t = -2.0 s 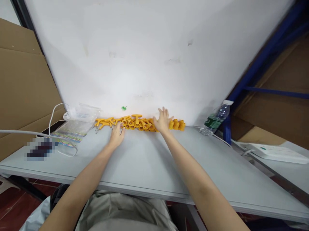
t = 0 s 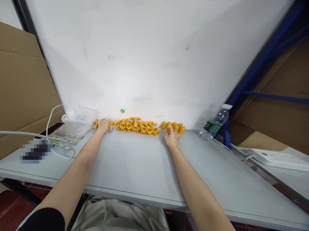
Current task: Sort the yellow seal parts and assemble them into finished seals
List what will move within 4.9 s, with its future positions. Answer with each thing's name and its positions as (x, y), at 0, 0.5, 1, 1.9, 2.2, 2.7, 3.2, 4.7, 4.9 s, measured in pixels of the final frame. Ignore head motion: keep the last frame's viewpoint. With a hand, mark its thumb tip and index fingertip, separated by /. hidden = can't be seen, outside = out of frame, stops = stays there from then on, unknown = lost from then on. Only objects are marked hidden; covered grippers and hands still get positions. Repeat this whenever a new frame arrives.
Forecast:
yellow T-handle with metal spiral: (104, 123) (106, 114) (115, 127) (125, 130) stops
yellow plastic sleeve: (168, 130) (169, 130) (151, 122) (136, 129) (138, 130) (139, 130) (136, 129) stops
left hand: (107, 125)/(110, 124) (110, 118)/(109, 115) (117, 130)/(118, 124) (122, 131)/(124, 127) (124, 132)/(125, 127) stops
right hand: (166, 130)/(165, 128) (166, 130)/(167, 128) (151, 126)/(153, 121) (139, 131)/(138, 127) (142, 124)/(145, 135) (142, 125)/(145, 134) (139, 129)/(139, 126) (138, 129)/(139, 130) (138, 127)/(141, 132)

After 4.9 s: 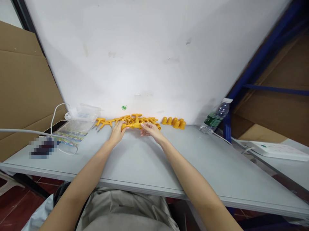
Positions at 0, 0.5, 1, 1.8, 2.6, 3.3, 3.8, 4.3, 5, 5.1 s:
yellow T-handle with metal spiral: (126, 126) (126, 125) (126, 125) (148, 117) hidden hidden hidden hidden hidden hidden
yellow plastic sleeve: (137, 126) (138, 125) (138, 124) (152, 120) hidden hidden hidden hidden hidden hidden
yellow T-handle with metal spiral: hidden hidden hidden (114, 121) (114, 121) (117, 120) (119, 115) (119, 119) (123, 121) (123, 121)
left hand: (127, 127)/(127, 124) (127, 127)/(126, 123) (128, 127)/(126, 120) (124, 125)/(124, 120) (127, 122)/(128, 125) (119, 124)/(121, 125) (118, 113)/(119, 113) (120, 112)/(121, 111) unknown
right hand: (140, 123)/(142, 128) (138, 129)/(138, 121) (138, 127)/(138, 123) (154, 126)/(149, 116) (157, 130)/(156, 122) stops

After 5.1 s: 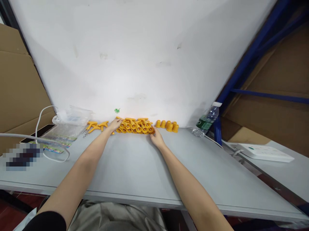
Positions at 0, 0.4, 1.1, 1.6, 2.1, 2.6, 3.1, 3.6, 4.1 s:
yellow T-handle with metal spiral: (115, 124) (113, 126) (112, 137) (112, 135) (113, 134) (113, 131) (117, 131) (119, 132) (120, 132)
yellow plastic sleeve: (169, 127) (168, 126) (169, 127) (167, 127) (165, 126) (141, 122) (131, 131) stops
left hand: (120, 121)/(122, 123) (119, 123)/(118, 121) (114, 132)/(116, 129) (115, 131)/(117, 130) (111, 126)/(114, 129) (117, 128)/(118, 130) (120, 132)/(122, 132) (121, 134)/(124, 132) (115, 134)/(122, 127)
right hand: (150, 135)/(149, 125) (164, 131)/(165, 124) (162, 128)/(162, 125) (160, 132)/(160, 129) (162, 126)/(162, 124) (141, 125)/(143, 120) (135, 135)/(132, 128) (134, 135)/(130, 128) (132, 134)/(130, 129)

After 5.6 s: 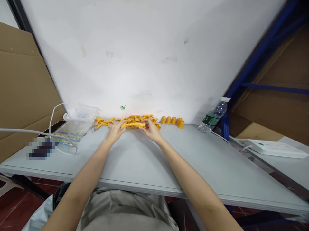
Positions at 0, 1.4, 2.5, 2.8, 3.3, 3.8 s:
yellow T-handle with metal spiral: (126, 125) (126, 126) (126, 126) (126, 126) (126, 126) (144, 110)
yellow plastic sleeve: (139, 124) (139, 125) (139, 124) (138, 124) (138, 125) (152, 115)
right hand: (139, 127)/(140, 122) (142, 122)/(141, 127) (142, 126)/(140, 119) (141, 126)/(140, 120) (141, 124)/(142, 123) (148, 117)/(152, 113)

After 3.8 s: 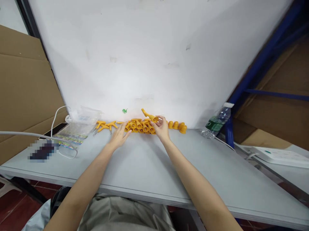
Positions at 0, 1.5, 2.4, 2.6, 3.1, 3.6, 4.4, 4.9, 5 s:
yellow T-handle with metal spiral: (113, 124) (113, 124) (113, 124) (114, 125) (119, 125) (119, 127) (129, 130) stops
yellow plastic sleeve: (182, 128) (183, 128) (165, 119) (159, 119) (143, 124) (140, 128) stops
left hand: (130, 131)/(129, 121) (131, 136)/(132, 136) (111, 127)/(115, 124) (111, 126)/(115, 125) (118, 127)/(120, 123) (117, 128)/(120, 124) (126, 131)/(129, 127) stops
right hand: (150, 121)/(154, 117) (177, 130)/(179, 129) (161, 122)/(167, 119) (158, 123)/(161, 118) (145, 128)/(146, 122) (142, 131)/(141, 125) (144, 127)/(144, 132) (144, 122)/(148, 134) (144, 122)/(147, 134)

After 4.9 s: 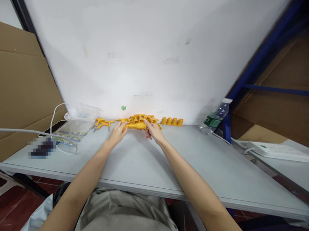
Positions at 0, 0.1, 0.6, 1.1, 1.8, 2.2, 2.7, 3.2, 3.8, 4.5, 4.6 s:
yellow T-handle with metal spiral: (129, 126) (129, 126) (127, 126) (128, 125) (126, 125) (126, 126) (126, 126) (125, 126) (136, 109) (128, 116) (128, 115)
yellow plastic sleeve: (140, 126) (140, 126) (139, 125) (139, 125) (137, 125) (137, 125) (137, 125) (135, 126) (144, 115) (135, 118) (136, 118)
left hand: (126, 128)/(128, 123) (126, 128)/(128, 123) (125, 128)/(128, 124) (124, 126)/(128, 122) (127, 127)/(128, 122) (127, 126)/(128, 122) (128, 127)/(128, 124) (127, 128)/(127, 124) (118, 127)/(118, 120) (119, 129)/(121, 125) (119, 129)/(121, 125)
right hand: (143, 119)/(147, 130) (143, 119)/(146, 130) (141, 127)/(142, 124) (142, 120)/(145, 130) (140, 124)/(139, 121) (140, 123)/(139, 122) (140, 123)/(139, 124) (139, 124)/(139, 124) (142, 117)/(141, 111) (129, 121)/(128, 118) (130, 121)/(128, 117)

